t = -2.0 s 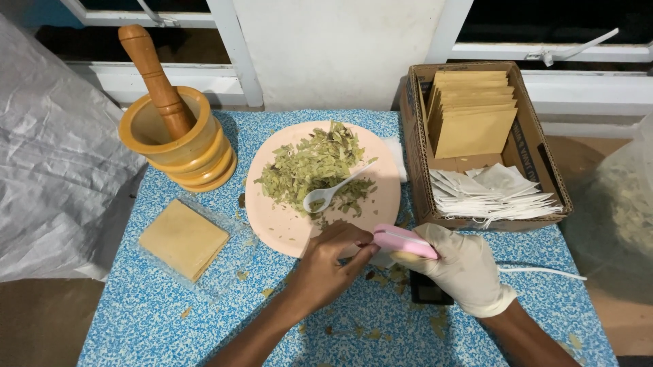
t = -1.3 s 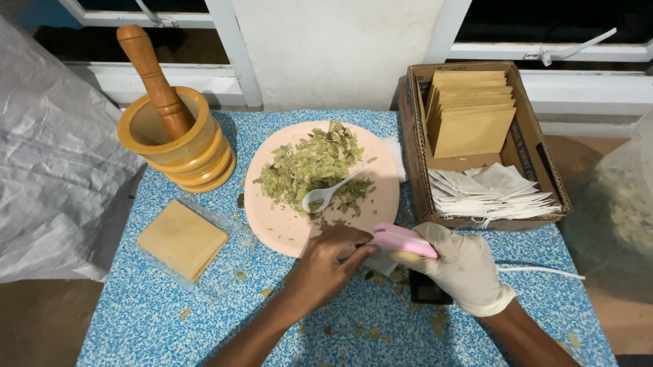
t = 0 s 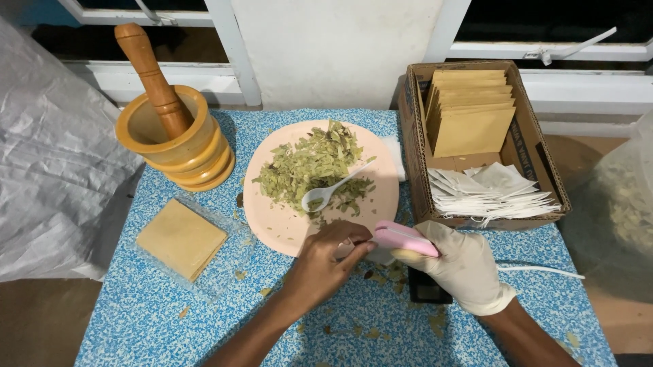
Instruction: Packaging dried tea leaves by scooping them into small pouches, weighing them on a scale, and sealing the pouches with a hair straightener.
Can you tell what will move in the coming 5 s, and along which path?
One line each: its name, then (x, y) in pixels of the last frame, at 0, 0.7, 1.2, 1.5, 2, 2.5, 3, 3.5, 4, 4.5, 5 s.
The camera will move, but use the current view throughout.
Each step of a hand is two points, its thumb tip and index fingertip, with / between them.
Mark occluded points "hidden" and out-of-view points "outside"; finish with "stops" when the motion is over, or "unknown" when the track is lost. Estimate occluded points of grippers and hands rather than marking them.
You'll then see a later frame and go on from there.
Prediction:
left hand: (370, 246)/(368, 236) (373, 265)/(378, 240) (376, 262)/(380, 241) (368, 247)/(371, 239) stops
right hand: (399, 260)/(422, 238) (398, 259)/(424, 240) (397, 259)/(425, 239) (395, 260)/(423, 252) (399, 259)/(426, 241) (400, 260)/(423, 236) (399, 259)/(426, 239) (398, 259)/(426, 242) stops

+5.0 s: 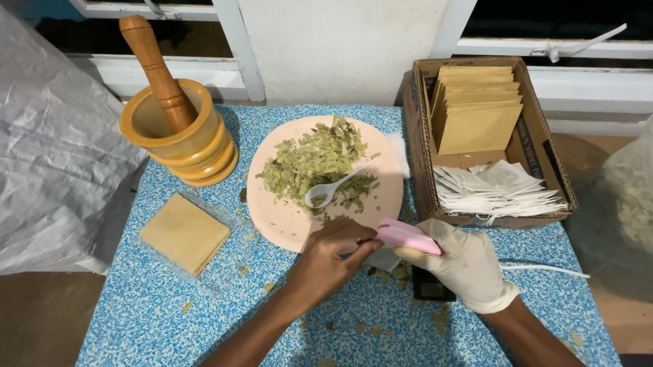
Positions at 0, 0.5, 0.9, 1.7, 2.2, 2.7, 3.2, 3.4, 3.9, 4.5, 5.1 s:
pink hair straightener: (413, 239) (413, 238) (413, 238) (504, 278) (531, 288) stops
white filled tea bag: (380, 257) (379, 258) (379, 260) (376, 229) (373, 225) (377, 224) (368, 234) (368, 235) (337, 210) (319, 166) (316, 173)
left hand: (377, 245)/(375, 242) (375, 245)/(377, 235) (372, 243)/(375, 234) (360, 230)/(360, 218) (357, 225)/(356, 212) (370, 230)/(347, 189) (372, 249)/(374, 237) (369, 240)/(371, 236) (341, 212)/(337, 210) (319, 174)/(327, 171) (310, 177)/(315, 174)
right hand: (402, 257)/(431, 243) (403, 257)/(432, 244) (403, 262)/(427, 238) (482, 293)/(511, 248) (384, 237)/(387, 198) (374, 222)/(372, 214) (381, 239)/(373, 227) (382, 238)/(371, 227) (370, 242)/(373, 232) (271, 265)/(269, 274) (294, 250)/(292, 255)

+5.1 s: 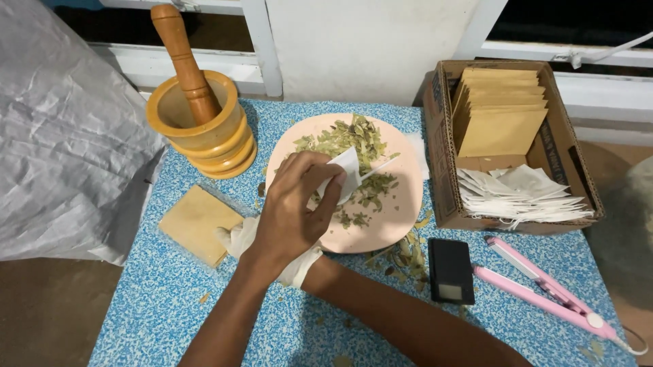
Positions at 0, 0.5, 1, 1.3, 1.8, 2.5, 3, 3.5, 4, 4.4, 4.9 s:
white filled tea bag: (344, 172) (342, 173) (331, 166) (334, 174) (369, 203) (378, 214) (385, 224) (388, 225) (395, 227) hidden hidden
brown paper pouch: (203, 225) (209, 228) (227, 243) (303, 271) (384, 261) (400, 266) (403, 267) (400, 265) (400, 264) (405, 272) (409, 271)
left hand: (338, 177)/(344, 174) (337, 178)/(343, 175) (330, 170)/(329, 166) (334, 181)/(333, 177) (375, 209)/(368, 219) (382, 217)/(383, 216) (386, 234)/(390, 231) (389, 237)/(390, 235) (390, 240)/(391, 237) (395, 250)/(400, 246) (400, 256)/(402, 248)
right hand: (308, 248)/(306, 253) (269, 266)/(267, 271) (271, 267)/(269, 271) (328, 264)/(334, 262) (408, 238)/(398, 224) (422, 232)/(416, 219) (411, 234)/(409, 223) (412, 242)/(406, 229) (420, 229)/(403, 229) (415, 247)/(407, 245) (419, 251)/(408, 247)

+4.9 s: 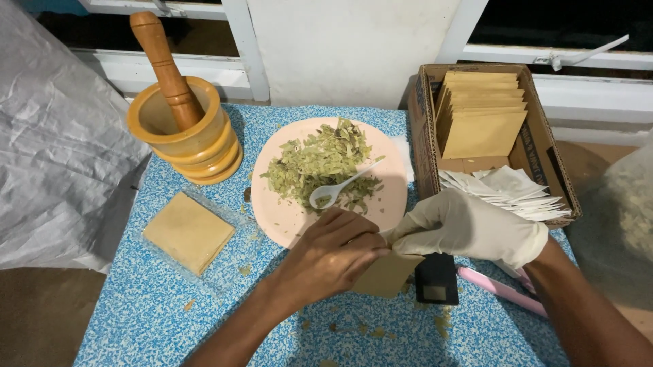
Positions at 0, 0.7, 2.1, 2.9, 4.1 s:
white filled tea bag: hidden (384, 236) (340, 199) (349, 234) (332, 189)
brown paper pouch: (386, 270) (385, 271) (417, 240) (370, 209) (384, 185)
left hand: (382, 256)/(384, 248) (384, 254)/(381, 245) (351, 207)/(345, 205) (378, 230)/(366, 219) (337, 194)/(335, 196)
right hand: (400, 251)/(390, 247) (406, 250)/(391, 245) (449, 223)/(434, 224) (387, 232)/(386, 212) (437, 201)/(428, 195)

